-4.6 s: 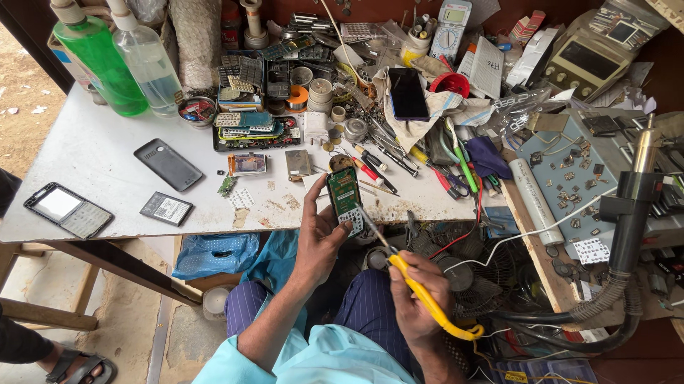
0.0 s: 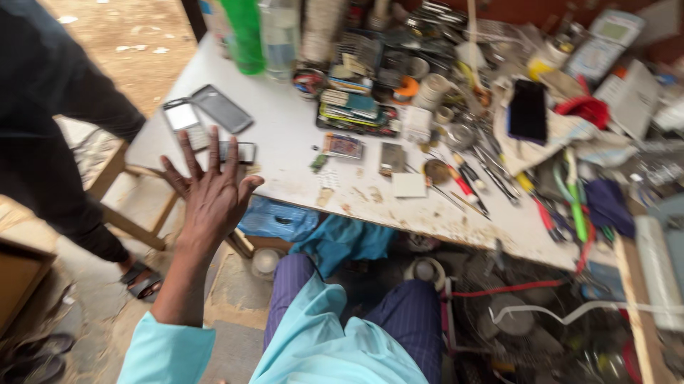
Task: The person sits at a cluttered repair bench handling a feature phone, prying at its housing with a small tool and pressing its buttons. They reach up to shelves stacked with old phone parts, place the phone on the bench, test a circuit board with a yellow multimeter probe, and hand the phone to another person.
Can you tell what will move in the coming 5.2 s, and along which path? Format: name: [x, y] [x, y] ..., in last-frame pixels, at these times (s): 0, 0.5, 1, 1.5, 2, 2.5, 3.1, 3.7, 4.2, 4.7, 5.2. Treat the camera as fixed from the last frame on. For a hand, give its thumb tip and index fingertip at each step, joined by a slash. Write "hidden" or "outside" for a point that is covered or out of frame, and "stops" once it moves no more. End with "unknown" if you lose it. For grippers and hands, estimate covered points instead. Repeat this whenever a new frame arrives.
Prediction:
white square screen panel: [408, 185] [408, 185] [408, 185] [413, 180] [403, 172] [410, 204] [407, 207] [395, 176] [386, 152] [388, 145] [388, 145]
left hand: [264, 178]/[239, 137] [380, 222]/[400, 204] [335, 164]/[327, 135] [322, 168]/[297, 145] [328, 166]/[319, 143] [332, 166]/[324, 142] [327, 165]/[312, 142] [318, 162]/[295, 140] [325, 163]/[306, 138] [326, 166]/[310, 140] [332, 167]/[318, 145]

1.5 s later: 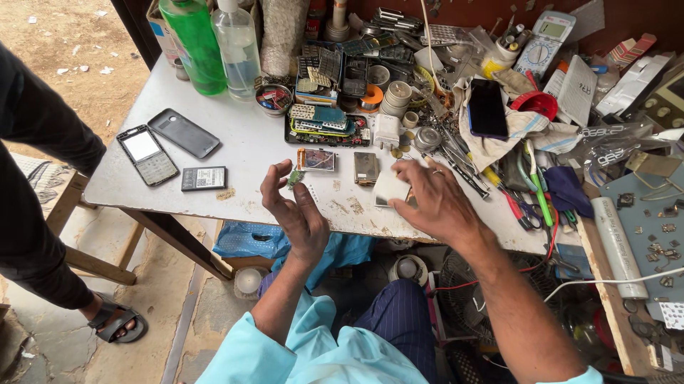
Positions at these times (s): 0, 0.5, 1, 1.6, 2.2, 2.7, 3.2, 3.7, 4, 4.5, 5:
white square screen panel: [391, 188] [381, 181] [392, 212] [389, 215] [374, 186] [362, 163] [363, 155] stops
thin metal tweezers: [403, 189] [403, 189] [403, 189] [403, 189] [403, 189] [403, 189] [403, 189] [403, 189] [430, 177] [459, 193] hidden
left hand: [301, 186]/[274, 168] [307, 184]/[296, 163] [311, 184]/[301, 161] [306, 183]/[289, 163] [296, 180]/[270, 162] [304, 182]/[282, 160] [305, 184]/[286, 161] [311, 185]/[296, 165] [311, 185]/[298, 165] stops
right hand: [392, 201]/[399, 166] [381, 196]/[392, 158] [387, 243]/[395, 198] [387, 251]/[379, 216] [420, 232]/[410, 215] [383, 182]/[366, 148] [381, 174]/[391, 137] [445, 218]/[452, 200] [420, 210]/[424, 195] [459, 205]/[470, 192] [448, 210]/[454, 193]

